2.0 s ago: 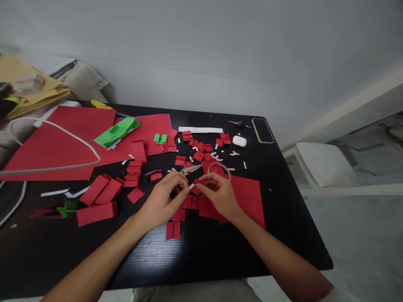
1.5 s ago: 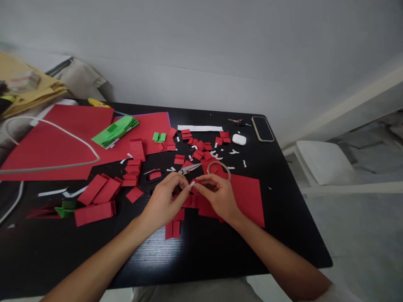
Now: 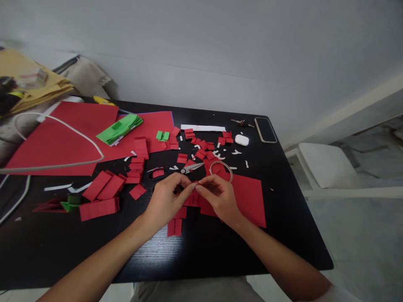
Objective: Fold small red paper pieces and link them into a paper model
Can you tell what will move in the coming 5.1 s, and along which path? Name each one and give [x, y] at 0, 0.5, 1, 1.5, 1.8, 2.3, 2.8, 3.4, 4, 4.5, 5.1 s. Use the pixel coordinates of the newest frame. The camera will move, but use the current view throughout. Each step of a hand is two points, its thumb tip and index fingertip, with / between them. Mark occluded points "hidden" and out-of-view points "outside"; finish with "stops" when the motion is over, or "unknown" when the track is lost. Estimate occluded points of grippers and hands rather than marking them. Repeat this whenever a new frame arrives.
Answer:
thin roll of white tape: [221, 172] [221, 172] [219, 173] [219, 171] [217, 173] [213, 180] [212, 176] [210, 175] [209, 182] [210, 184] [217, 175]
black-handled scissors: [186, 170] [186, 170] [186, 170] [186, 170] [182, 171] [180, 162] [180, 163] [181, 173] [181, 180] [180, 181] [167, 159]
small folded red paper piece: [195, 186] [199, 185] [197, 187] [190, 176] stops
left hand: [194, 184]/[190, 188] [190, 180]/[178, 189] [193, 184]/[192, 188] [164, 168]/[163, 170] [165, 180]/[162, 175] [164, 174]/[159, 170] [166, 178]/[164, 174] [162, 185]/[161, 184] [163, 187]/[164, 187] [158, 186]/[156, 192] [156, 171]/[150, 174]
right hand: [196, 187]/[199, 185] [202, 180]/[203, 181] [206, 177]/[206, 170] [216, 174]/[215, 160] [218, 172]/[217, 154] [211, 187]/[208, 163] [213, 183]/[212, 160] [210, 189]/[210, 157] [210, 194]/[205, 165] [211, 194]/[203, 171] [217, 184]/[208, 159]

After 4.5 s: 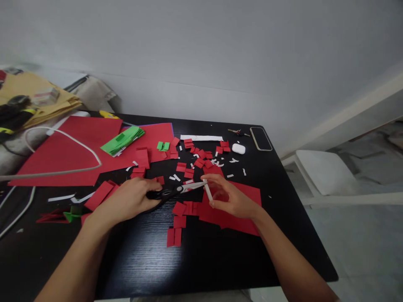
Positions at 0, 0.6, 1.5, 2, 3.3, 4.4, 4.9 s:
thin roll of white tape: [208, 192] [216, 184] [219, 185] stops
black-handled scissors: [179, 190] [168, 169] stops
left hand: [158, 195]/[157, 201] [157, 180]/[151, 184] [191, 187]/[190, 188] [181, 186]/[178, 193] [184, 184]/[177, 182] [183, 183]/[185, 188] [183, 183]/[183, 188]
right hand: [210, 202]/[201, 179] [216, 192]/[206, 168] [207, 200]/[189, 182] [193, 184]/[189, 174] [187, 184]/[189, 184] stops

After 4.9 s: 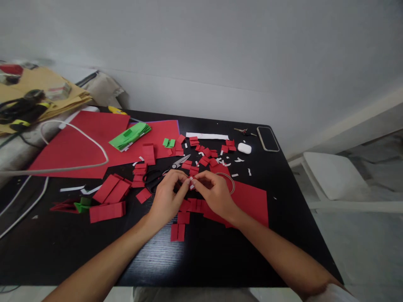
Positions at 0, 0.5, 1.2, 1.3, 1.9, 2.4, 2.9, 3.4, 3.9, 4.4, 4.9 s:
right hand: [192, 180]/[192, 182] [192, 180]/[192, 183] [198, 173]/[196, 176] [195, 176]/[194, 179] [195, 177]/[194, 181] [194, 179]/[194, 180] [195, 178]/[198, 178] [195, 181]/[188, 180] [195, 183]/[187, 182] [196, 182]/[191, 185] [208, 170]/[204, 173]

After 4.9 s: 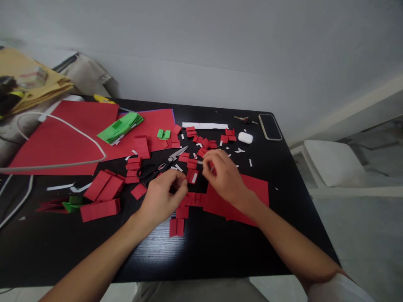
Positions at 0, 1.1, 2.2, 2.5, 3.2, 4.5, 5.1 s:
small folded red paper piece: [193, 177] [188, 176] [185, 173] [184, 174] [185, 175] [181, 166] [185, 170]
small folded red paper piece: [198, 200] [198, 200] [198, 200] [198, 200] [198, 200] [194, 202] [200, 180]
left hand: [184, 181]/[186, 183] [192, 183]/[189, 188] [189, 179]/[185, 182] [186, 181]/[184, 184] [188, 181]/[184, 186] [182, 173]/[181, 174] [186, 175]/[186, 177]
right hand: [207, 163]/[203, 166] [193, 173]/[195, 171] [192, 177]/[189, 176] [192, 179]/[187, 179] [193, 179]/[190, 181] [195, 196]/[194, 197] [205, 175]/[200, 178]

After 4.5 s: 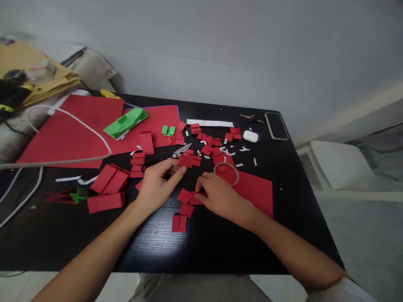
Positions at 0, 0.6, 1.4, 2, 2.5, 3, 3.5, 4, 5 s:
small folded red paper piece: [185, 162] [189, 166] [196, 185] [196, 185] [194, 186] [191, 183] [196, 186] stops
small folded red paper piece: [196, 199] [204, 176] [203, 192] [202, 189] [203, 190] [202, 187] [208, 183] [211, 181] [212, 182]
left hand: [186, 169]/[185, 170] [190, 171]/[190, 173] [186, 179]/[199, 174] [181, 186]/[198, 164] [196, 193]/[196, 180] [193, 190]/[193, 175] [195, 193]/[198, 178] [192, 191]/[198, 176] [191, 190]/[198, 176]
right hand: [198, 193]/[197, 193] [209, 172]/[204, 175] [200, 181]/[206, 189] [198, 181]/[203, 189] [199, 181]/[203, 189] [204, 188]/[204, 176] [204, 184]/[204, 174] [205, 182]/[204, 177] [206, 181]/[204, 177]

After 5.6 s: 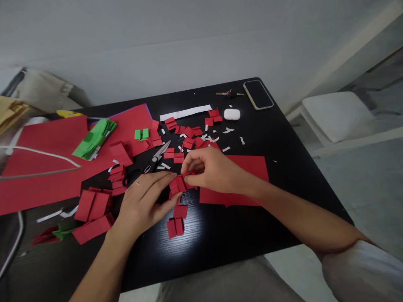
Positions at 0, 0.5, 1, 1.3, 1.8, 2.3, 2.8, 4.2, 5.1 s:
small folded red paper piece: [177, 185] [177, 185] [176, 186] [175, 183] [176, 184] [178, 185] [178, 180] [182, 182] [190, 174]
small folded red paper piece: [188, 182] [188, 183] [187, 178] [183, 181] [183, 184] [184, 185] [187, 182] [187, 191] [191, 186]
left hand: [176, 192]/[177, 178] [177, 192]/[177, 177] [176, 192]/[177, 177] [179, 194]/[169, 170] [175, 183]/[174, 184] [174, 182]/[176, 183] [180, 183]/[174, 192] [178, 182]/[175, 192] [145, 177]/[139, 175]
right hand: [187, 179]/[184, 177] [187, 179]/[183, 177] [182, 185]/[179, 177] [180, 182]/[179, 177] [177, 185]/[178, 181] [179, 185]/[179, 182] [179, 180]/[182, 176] [180, 183]/[186, 185] [216, 174]/[201, 159]

